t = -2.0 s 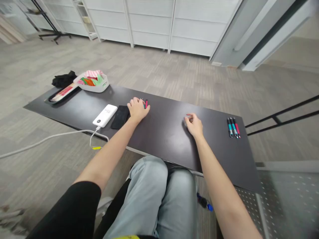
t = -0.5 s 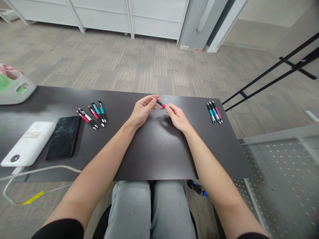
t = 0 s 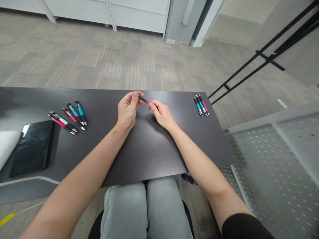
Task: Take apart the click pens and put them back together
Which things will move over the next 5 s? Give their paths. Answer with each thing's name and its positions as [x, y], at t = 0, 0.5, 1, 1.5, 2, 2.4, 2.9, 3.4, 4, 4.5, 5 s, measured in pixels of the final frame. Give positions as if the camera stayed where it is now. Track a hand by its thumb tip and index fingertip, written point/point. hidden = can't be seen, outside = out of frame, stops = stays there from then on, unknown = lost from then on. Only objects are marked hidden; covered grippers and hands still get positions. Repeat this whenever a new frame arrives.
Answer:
red click pen barrel: [148, 102] [152, 102] [155, 105] [158, 103] [157, 100] [150, 109] [150, 105] [149, 104] [153, 106] [151, 105] [154, 106]
black pen grip section: [143, 99] [147, 100] [147, 101] [150, 98] [153, 94] [144, 99] stops
left hand: [139, 88]/[140, 94] [144, 90]/[143, 96] [145, 91]/[143, 98] [139, 98]/[139, 98] [145, 109]/[142, 102] [149, 96]/[153, 98] [150, 97]/[147, 98] [151, 99]/[145, 102] [152, 99]/[145, 103] [151, 98]/[142, 104] [148, 93]/[140, 101]
right hand: [146, 102]/[149, 110] [151, 101]/[151, 106] [150, 105]/[152, 105] [153, 101]/[154, 105] [153, 99]/[153, 104] [145, 101]/[146, 113] [143, 106]/[147, 109] [147, 102]/[150, 110] [143, 107]/[151, 107] [143, 105]/[149, 106] [143, 107]/[147, 104]

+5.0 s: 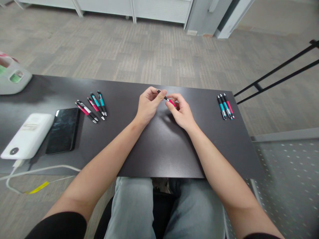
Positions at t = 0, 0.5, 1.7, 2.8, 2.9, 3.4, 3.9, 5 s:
red click pen barrel: [172, 103] [179, 102] [183, 101] [182, 103] [181, 103] [176, 106] [182, 102] [181, 102]
black pen grip section: [162, 94] [149, 87] [160, 107] [155, 106] [154, 105] [154, 108] [154, 108] [150, 105]
white ink refill: hidden [168, 94] [172, 94] [170, 95] [169, 96] [164, 102] [169, 94] [169, 95]
small pen spring: hidden [164, 90] [168, 90] [165, 92] [164, 93] [158, 100] [159, 104] [158, 106]
left hand: [169, 89]/[159, 96] [152, 75]/[145, 79] [161, 102]/[157, 99] [155, 112]/[155, 102] [153, 112]/[153, 102] [162, 99]/[159, 99] [160, 102]/[161, 99] [158, 114]/[157, 99]
right hand: [161, 102]/[165, 101] [169, 99]/[173, 104] [174, 98]/[177, 102] [172, 100]/[175, 103] [172, 101]/[175, 104] [166, 105]/[169, 108] [173, 99]/[176, 103] [171, 99]/[175, 103]

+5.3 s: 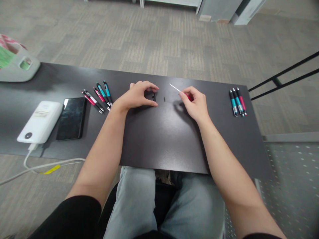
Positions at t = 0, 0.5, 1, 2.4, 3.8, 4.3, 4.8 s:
red click pen barrel: [188, 96] [182, 99] [183, 100] [184, 99] hidden [185, 101] [177, 94]
white ink refill: [175, 88] [168, 93] [168, 93] [174, 101] [168, 100] stops
left hand: [156, 105]/[157, 92] [156, 103]/[153, 93] [156, 101]/[155, 92] [166, 102]/[166, 98] [161, 81]/[156, 83] [160, 79]/[155, 83] [156, 77]/[153, 82]
right hand: [178, 93]/[181, 97] [172, 98]/[175, 101] [171, 98]/[175, 101] [167, 111]/[172, 99] [177, 95]/[172, 91] [175, 104]/[178, 104] [179, 100]/[173, 92]

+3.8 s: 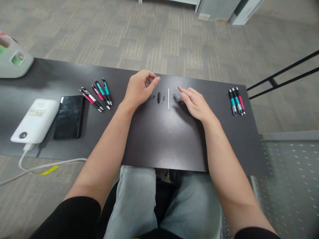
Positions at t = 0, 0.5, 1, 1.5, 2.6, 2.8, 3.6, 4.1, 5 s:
red click pen barrel: hidden [185, 100] [178, 93] [191, 91] [180, 100] [177, 99] [178, 101] [197, 79] [176, 88]
small white click mechanism piece: hidden hidden hidden [171, 98] [171, 98] [171, 98] [172, 97] [171, 89] [172, 83]
left hand: [162, 79]/[156, 81] [161, 78]/[155, 81] [157, 75]/[154, 81] [160, 85]/[159, 85] [150, 67]/[149, 79] [156, 73]/[151, 82] [171, 100]/[171, 95] [169, 91]/[170, 92] [177, 84]/[171, 83]
right hand: [178, 94]/[173, 90] [175, 103]/[179, 103] [179, 99]/[173, 91] [186, 94]/[188, 91] [176, 110]/[174, 93] [176, 112]/[173, 87] [178, 111]/[173, 100] [191, 75]/[183, 83] [172, 90]/[171, 94]

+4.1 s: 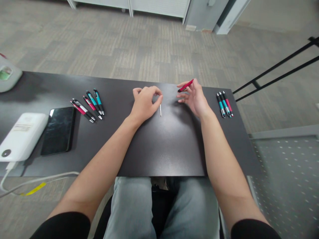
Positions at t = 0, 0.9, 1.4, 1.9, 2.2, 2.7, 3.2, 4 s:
red click pen barrel: [186, 86] [166, 95] [168, 93] [178, 84] [182, 82] [174, 90] [173, 92] [162, 94]
white ink refill: [160, 109] [160, 109] [160, 109] [167, 114] [171, 117] [156, 85] [158, 91] [157, 82]
left hand: [161, 98]/[162, 98] [166, 91]/[161, 90] [160, 95]/[158, 90] [167, 113]/[165, 114] [165, 115]/[165, 118] [152, 86]/[150, 88] [155, 89]/[153, 91] [159, 76]/[153, 79]
right hand: [179, 82]/[173, 89] [163, 97]/[162, 100] [164, 95]/[161, 95] [175, 86]/[171, 88] [178, 84]/[174, 84] [172, 91]/[171, 92] [169, 93]/[170, 93] [159, 98]/[157, 98]

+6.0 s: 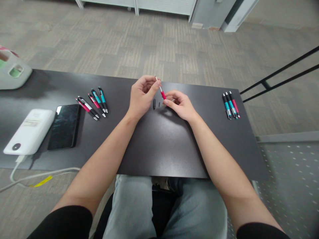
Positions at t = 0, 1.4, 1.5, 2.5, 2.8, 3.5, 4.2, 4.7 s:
white ink refill: [159, 84] [162, 86] [164, 85] [169, 79] [166, 81] [157, 87] [160, 87] [165, 83]
small pen spring: [159, 104] [159, 104] [159, 104] [162, 103] [151, 81] [151, 78] [159, 77] [164, 77]
left hand: [162, 81]/[157, 83] [168, 84]/[161, 87] [172, 87]/[164, 90] [161, 106]/[163, 105] [154, 79]/[150, 79] [152, 73]/[147, 73] [165, 88]/[159, 80] [153, 113]/[151, 99]
right hand: [160, 103]/[161, 98] [161, 102]/[163, 98] [161, 103]/[163, 98] [164, 98]/[167, 94] [164, 97]/[166, 95] [161, 101]/[163, 99] [161, 101]/[163, 99] [161, 101]/[165, 96]

